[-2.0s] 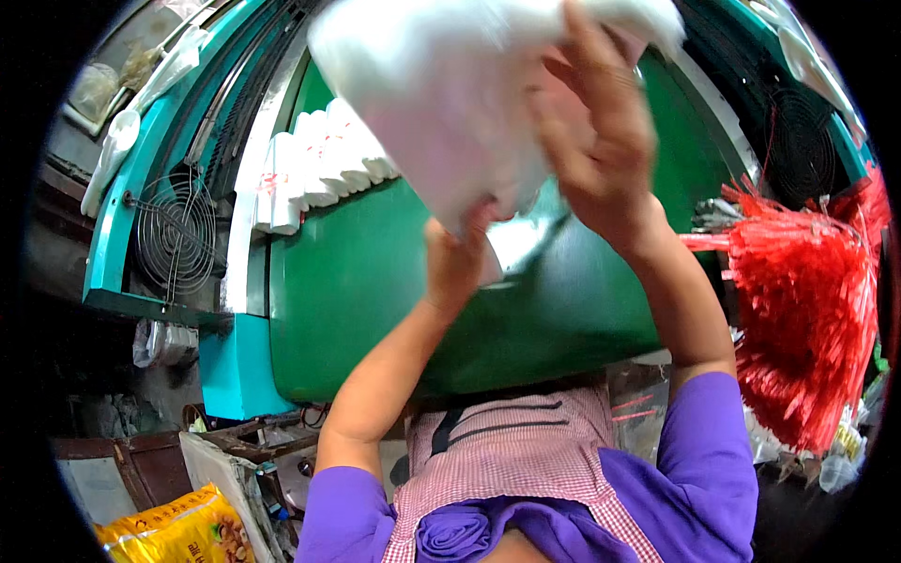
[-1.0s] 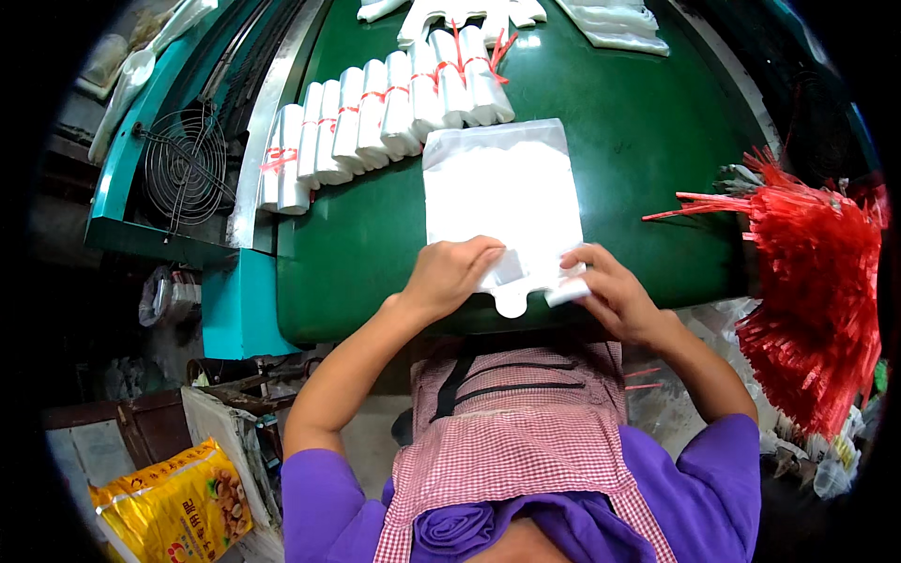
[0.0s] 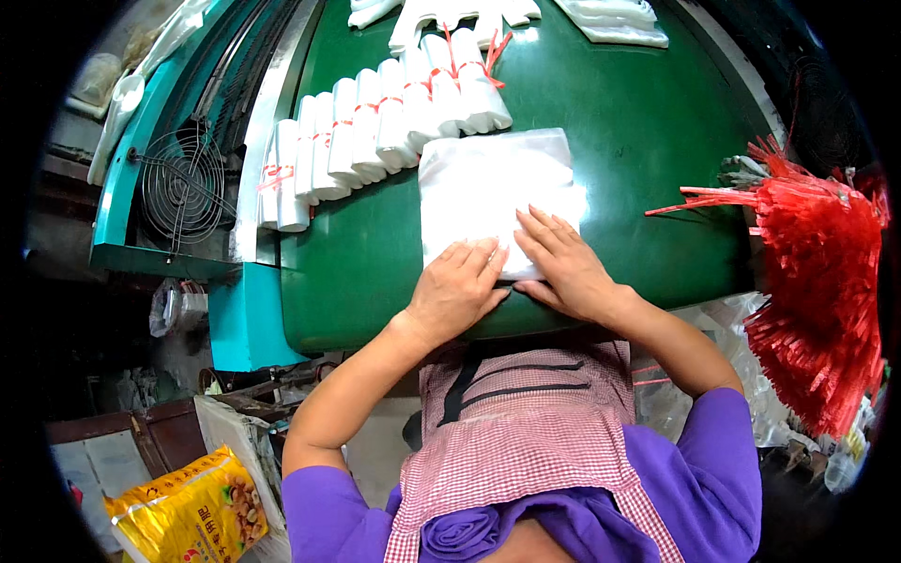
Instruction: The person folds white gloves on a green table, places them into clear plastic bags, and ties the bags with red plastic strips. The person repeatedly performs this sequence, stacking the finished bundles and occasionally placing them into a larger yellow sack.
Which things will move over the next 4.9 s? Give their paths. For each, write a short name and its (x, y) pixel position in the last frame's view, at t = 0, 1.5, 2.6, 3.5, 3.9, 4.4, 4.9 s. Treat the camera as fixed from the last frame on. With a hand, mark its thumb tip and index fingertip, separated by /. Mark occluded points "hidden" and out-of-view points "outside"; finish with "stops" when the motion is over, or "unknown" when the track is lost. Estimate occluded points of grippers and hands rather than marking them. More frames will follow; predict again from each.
stack of white plastic bags: (497, 204) (505, 280) (467, 269) (503, 294) (502, 286) (524, 275) (565, 101)
red plastic strip: hidden hidden (496, 307) (475, 253) (489, 268) (519, 266) (546, 99)
left hand: (500, 284)/(502, 256) (468, 276)/(464, 267) (464, 280)/(465, 259) (497, 260)/(492, 264) (471, 248)/(464, 250) (492, 303)/(487, 261) (368, 129)/(352, 106)
right hand: (524, 285)/(520, 236) (540, 286)/(546, 267) (542, 369)/(553, 360) (517, 261)/(506, 276) (511, 284)/(514, 283) (555, 310)/(553, 283) (543, 74)/(550, 63)

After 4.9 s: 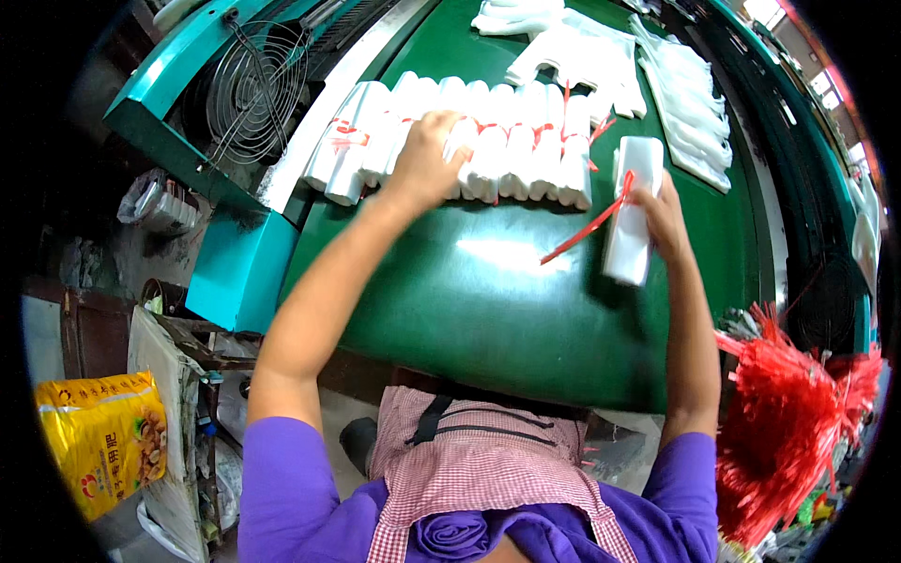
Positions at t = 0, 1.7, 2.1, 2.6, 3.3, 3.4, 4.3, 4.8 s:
stack of white plastic bags: (633, 211) (590, 272) (592, 268) (606, 272) hidden hidden hidden hidden
row of tied white bag bundles: (486, 141) (471, 285) (488, 286) (497, 294) (519, 274) (527, 268) hidden hidden
single tied white bag bundle: (348, 138) (344, 185) (334, 203) stops
left hand: (465, 146)/(460, 114) (374, 252)/(354, 196) (406, 260)/(371, 201) (431, 284)/(368, 215) (476, 281)/(417, 231) (480, 274)/(413, 225) unknown
right hand: (632, 181)/(636, 171) (552, 301)/(602, 242) (551, 298)/(601, 240) (571, 306)/(617, 243) (548, 282)/(586, 222) (554, 268)/(590, 205) unknown

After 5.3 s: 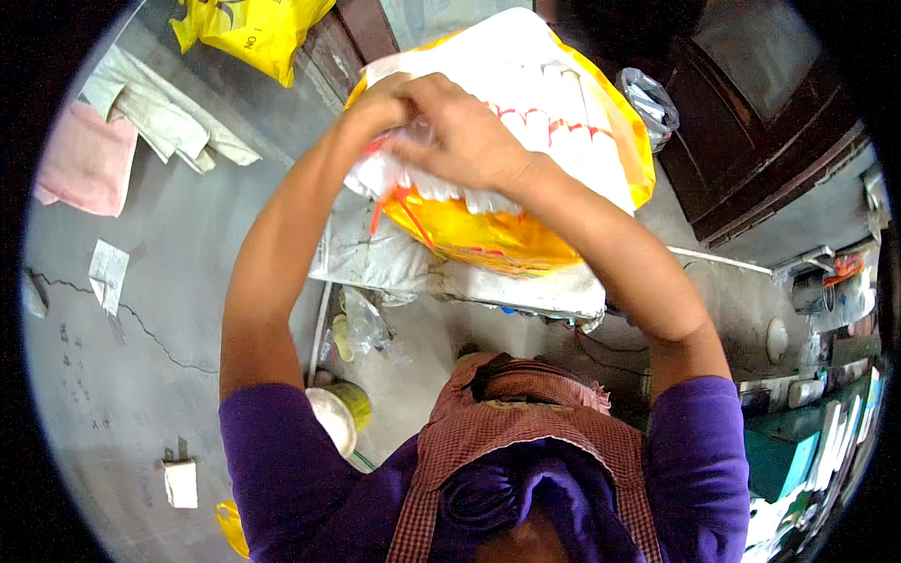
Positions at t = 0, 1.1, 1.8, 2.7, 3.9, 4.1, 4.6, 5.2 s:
row of tied white bag bundles: (514, 148) (525, 155) (504, 161) (491, 154) (476, 196) (419, 341) outside outside
large yellow sack: (500, 176) (514, 176) (519, 184) (491, 179) (481, 230) (427, 341) outside outside
left hand: (437, 102)/(429, 98) (337, 178)/(385, 138) (544, 242)/(568, 239) (498, 203)/(561, 169) (308, 109)/(329, 112) (298, 148)/(311, 161) (394, 559)/(399, 550) outside
right hand: (418, 135)/(419, 94) (369, 220)/(367, 206) (439, 267)/(443, 250) (551, 270)/(583, 249) (630, 215)/(604, 218) (561, 436)/(543, 429) outside outside

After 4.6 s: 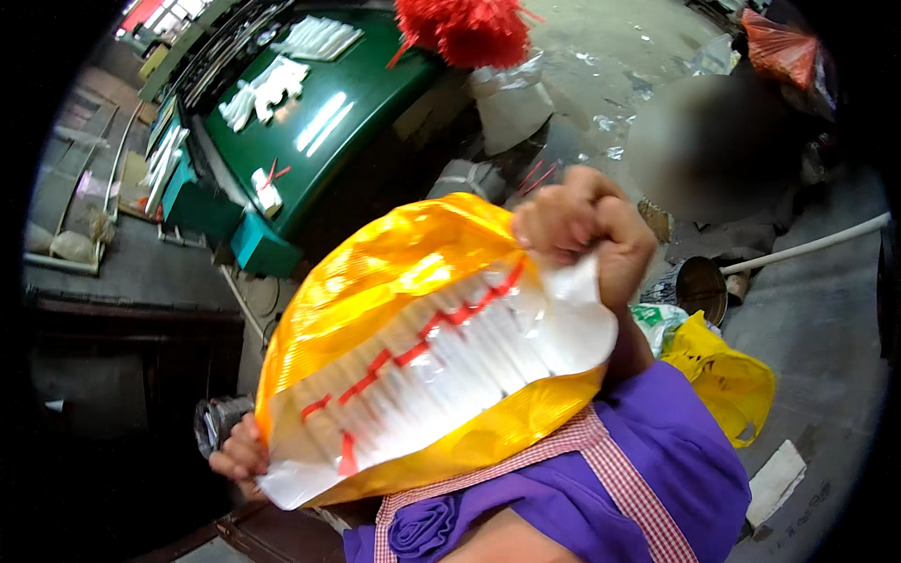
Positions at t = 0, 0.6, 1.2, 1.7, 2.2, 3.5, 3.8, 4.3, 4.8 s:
row of tied white bag bundles: (429, 359) (636, 63) outside outside outside (658, 16) (651, 27) (649, 4) hidden
large yellow sack: (429, 345) (638, 96) (644, 22) outside outside (654, 36) (653, 47) (639, 25) (639, 25)
left hand: (246, 454)/(245, 454) (555, 62)/(550, 62) (596, 1)/outside outside outside (621, 26)/(618, 27) (612, 21)/(606, 24) (590, 72)/(581, 75) (643, 141)/(636, 151)
right hand: (595, 207)/(595, 237) (761, 161)/(762, 169) (721, 65)/(722, 67) (690, 14)/(690, 15) (693, 1)/(694, 2) (647, 33)/(644, 32) (640, 41)/(637, 44) (615, 30)/(611, 30) (563, 25)/(556, 27)

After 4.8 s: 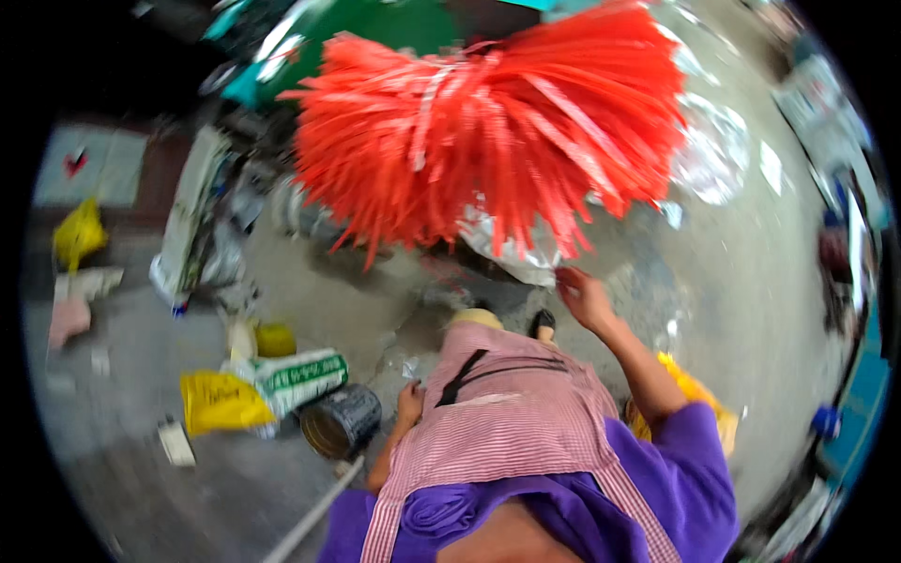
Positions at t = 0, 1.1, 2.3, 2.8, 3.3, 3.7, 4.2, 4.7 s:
single tied white bag bundle: (264, 73) (264, 73) (299, 41) (312, 20) stops
stack of white plastic bags: hidden outside outside outside (369, 20) (345, 42) (327, 76) (332, 68)
left hand: (423, 391)/(417, 382) (297, 234)/(295, 224) (305, 42)/(299, 35) (302, 52)/(304, 40) (308, 52)/(307, 40) (311, 87)/(319, 71) (292, 116)/(300, 108) (313, 93)/(318, 89)
right hand: (557, 289)/(552, 276) (475, 126)/(485, 101) (379, 87)/(401, 74) (389, 10)/outside (360, 51)/(364, 49) (341, 73)/(342, 68) (331, 132)/(329, 112) (323, 99)/(329, 100)

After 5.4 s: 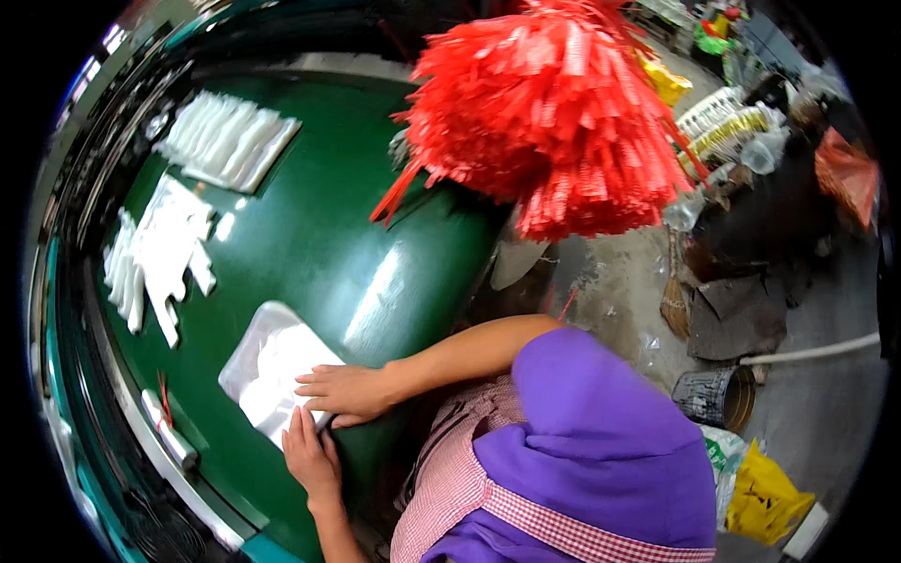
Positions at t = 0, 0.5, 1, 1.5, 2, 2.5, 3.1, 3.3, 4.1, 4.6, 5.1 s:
stack of white plastic bags: (286, 373) (331, 425) (332, 410) (342, 407) (371, 473) (405, 488) (243, 380) (291, 384) (300, 385) (343, 435) (347, 427)
red plastic strip: hidden hidden hidden hidden (350, 273) (311, 324) (327, 270) stops
left hand: (322, 424)/(307, 408) (345, 468)/(340, 449) (348, 440)/(338, 421) (326, 425)/(308, 408) (344, 466)/(339, 462) (436, 517)/(437, 489) (273, 428)/(268, 393) (328, 427)/(326, 399) (323, 436)/(315, 413) (349, 466)/(346, 449) (366, 456)/(363, 433)
right hand: (341, 428)/(309, 403) (355, 399)/(317, 400) (373, 404)/(353, 388) (325, 376)/(325, 366) (330, 354)/(335, 355) (350, 374)/(363, 385) (329, 333)/(325, 360) (322, 346)/(315, 337) (393, 444)/(376, 428) (389, 403)/(361, 423) (408, 441)/(360, 415)

